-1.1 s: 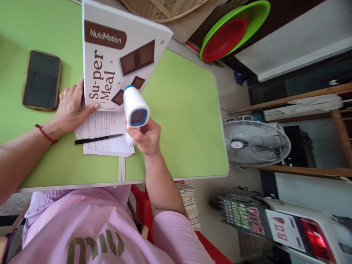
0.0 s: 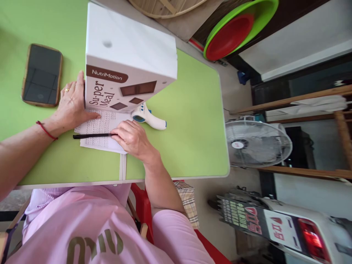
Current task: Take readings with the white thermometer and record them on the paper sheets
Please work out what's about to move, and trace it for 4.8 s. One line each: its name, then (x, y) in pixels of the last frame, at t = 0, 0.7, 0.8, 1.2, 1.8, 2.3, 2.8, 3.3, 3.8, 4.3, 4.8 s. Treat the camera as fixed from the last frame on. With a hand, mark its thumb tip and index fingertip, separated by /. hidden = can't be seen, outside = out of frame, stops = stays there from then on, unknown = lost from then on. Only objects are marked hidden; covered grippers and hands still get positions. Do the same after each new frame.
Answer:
black pen: (97, 135) (141, 128) stops
left hand: (102, 114)/(91, 81) (106, 113)/(92, 82) (104, 111)/(92, 82) (107, 119)/(87, 83) (107, 119)/(85, 82) (102, 120)/(88, 82) (98, 120)/(85, 82) (97, 121)/(83, 83) (99, 119)/(86, 81) stops
right hand: (111, 135)/(109, 136) (122, 122)/(125, 126) (122, 122)/(124, 126) (122, 122)/(124, 127) (121, 122)/(124, 127) (122, 122)/(125, 127) (123, 122)/(125, 126) (127, 120)/(128, 126) (128, 121)/(129, 127) (126, 120)/(128, 126) (124, 121)/(126, 126)

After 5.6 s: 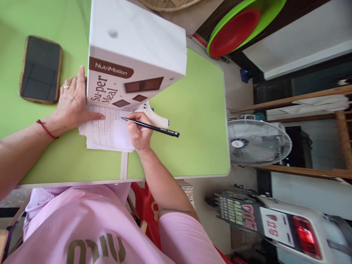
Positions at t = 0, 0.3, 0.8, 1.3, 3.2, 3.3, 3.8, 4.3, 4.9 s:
white Super Meal box: (132, 56) (132, 56) (132, 56) (132, 56) (86, 17) (96, 23) (125, 48) (124, 50) (127, 47)
white and blue infrared thermometer: (153, 117) (153, 117) (153, 117) (153, 117) (153, 117) (153, 117) (148, 112) (136, 114) (131, 115)
black pen: (150, 127) (153, 128) (159, 127) (158, 127) (105, 137) (105, 137) (102, 136) stops
left hand: (102, 117)/(89, 77) (101, 117)/(89, 78) (107, 116)/(90, 78) (102, 118)/(89, 78) (86, 74)/(92, 67) (95, 81)/(86, 64) (101, 95)/(96, 72) (106, 103)/(98, 74) (108, 106)/(99, 72)
right hand: (127, 120)/(127, 120) (129, 121)/(131, 120) (134, 119)/(133, 120) (132, 119)/(132, 117) (117, 137)/(112, 134) (117, 138)/(115, 136) (147, 120)/(151, 110) (123, 126)/(124, 126) (119, 124)/(119, 128)

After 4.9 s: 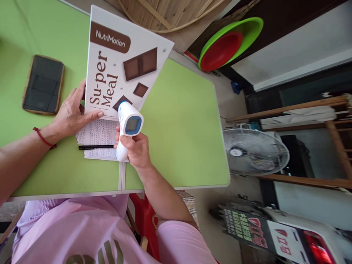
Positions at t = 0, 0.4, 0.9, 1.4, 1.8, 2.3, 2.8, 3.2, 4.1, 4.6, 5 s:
white Super Meal box: (124, 66) (123, 65) (123, 69) (127, 61) (130, 69) (126, 75) stops
white and blue infrared thermometer: (127, 128) (127, 129) (130, 130) (147, 122) (142, 122) (148, 126) stops
black pen: (98, 147) (98, 147) (98, 147) (98, 147) (98, 147) (146, 129) (145, 140) stops
left hand: (106, 117)/(99, 87) (106, 116)/(96, 87) (109, 116)/(96, 82) (108, 113)/(92, 75) (105, 115)/(91, 75) (105, 137)/(96, 93) (107, 135)/(91, 86) (104, 135)/(93, 87) (103, 133)/(92, 88) stops
right hand: (116, 135)/(117, 138) (117, 135)/(116, 137) (123, 137)/(121, 137) (145, 130)/(146, 116) (144, 130)/(140, 119) (125, 141)/(128, 143) (122, 130)/(127, 133) (121, 129)/(124, 134) (123, 130)/(124, 134) stops

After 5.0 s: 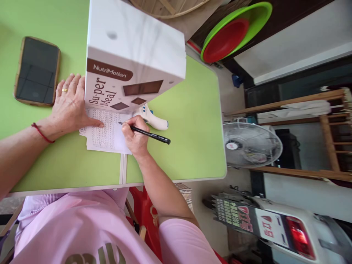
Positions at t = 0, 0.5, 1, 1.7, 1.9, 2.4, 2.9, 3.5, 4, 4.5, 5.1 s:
white Super Meal box: (131, 59) (131, 59) (131, 59) (131, 59) (131, 59) (131, 59) (131, 59) (131, 59) (131, 59) (127, 59) (125, 51)
white and blue infrared thermometer: (151, 119) (151, 119) (151, 119) (151, 119) (151, 119) (151, 119) (151, 119) (151, 119) (151, 119) (145, 115) (153, 115)
black pen: (145, 133) (150, 131) (148, 132) (148, 132) (148, 132) (151, 130) (159, 148) (113, 132) (114, 134) (108, 145) (108, 145)
left hand: (103, 125)/(89, 78) (103, 126)/(91, 77) (105, 125)/(92, 76) (105, 126)/(92, 76) (105, 126)/(91, 76) (104, 125)/(89, 70) (106, 126)/(91, 69) (105, 127)/(87, 70) (107, 126)/(91, 75) (106, 104)/(94, 67) (102, 97)/(93, 78)
right hand: (125, 123)/(127, 128) (129, 122)/(130, 127) (127, 122)/(129, 128) (127, 122)/(129, 127) (126, 121)/(128, 128) (129, 121)/(131, 127) (136, 125)/(132, 123) (129, 132)/(122, 130) (124, 133)/(121, 135) (146, 124)/(148, 107) (140, 124)/(132, 119)

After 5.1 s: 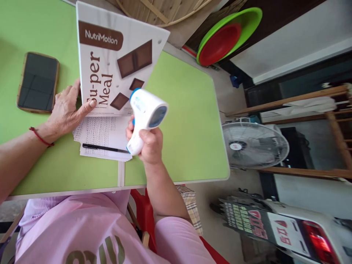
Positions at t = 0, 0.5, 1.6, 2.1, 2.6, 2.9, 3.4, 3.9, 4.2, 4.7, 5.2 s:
white Super Meal box: (117, 62) (117, 56) (115, 57) (121, 75) (123, 73) stops
white and blue infrared thermometer: (144, 117) (127, 118) (125, 118) (142, 122) (146, 125) stops
black pen: (106, 149) (106, 149) (106, 149) (106, 149) (106, 149) (106, 149) (107, 145) (141, 141) (133, 127) (137, 129) (131, 132)
left hand: (98, 103)/(91, 86) (102, 112)/(90, 90) (100, 113)/(89, 87) (100, 116)/(90, 95) unknown
right hand: (136, 127)/(129, 123) (119, 129)/(116, 129) (118, 129)/(115, 128) (142, 130)/(142, 117) (101, 150)/(107, 130) (96, 156)/(101, 130) (113, 144)/(111, 139) (129, 133)/(128, 130) (117, 129)/(117, 128) (117, 126)/(120, 127) (115, 126)/(118, 131)

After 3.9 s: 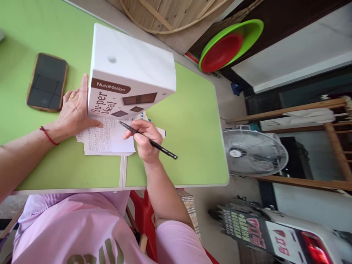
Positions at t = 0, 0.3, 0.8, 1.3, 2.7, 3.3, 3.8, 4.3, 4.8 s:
black pen: (149, 141) (141, 127) (144, 130) (138, 132) (138, 134) (140, 133) (142, 133) stops
left hand: (110, 123)/(96, 94) (110, 128)/(95, 94) (103, 127)/(97, 90) (106, 128)/(100, 92) (109, 128)/(99, 90) (106, 125)/(95, 91) (112, 126)/(95, 90) stops
right hand: (134, 134)/(132, 131) (121, 130)/(121, 128) (122, 127)/(124, 127) (119, 126)/(122, 131) (122, 126)/(125, 132) (123, 126)/(125, 132) stops

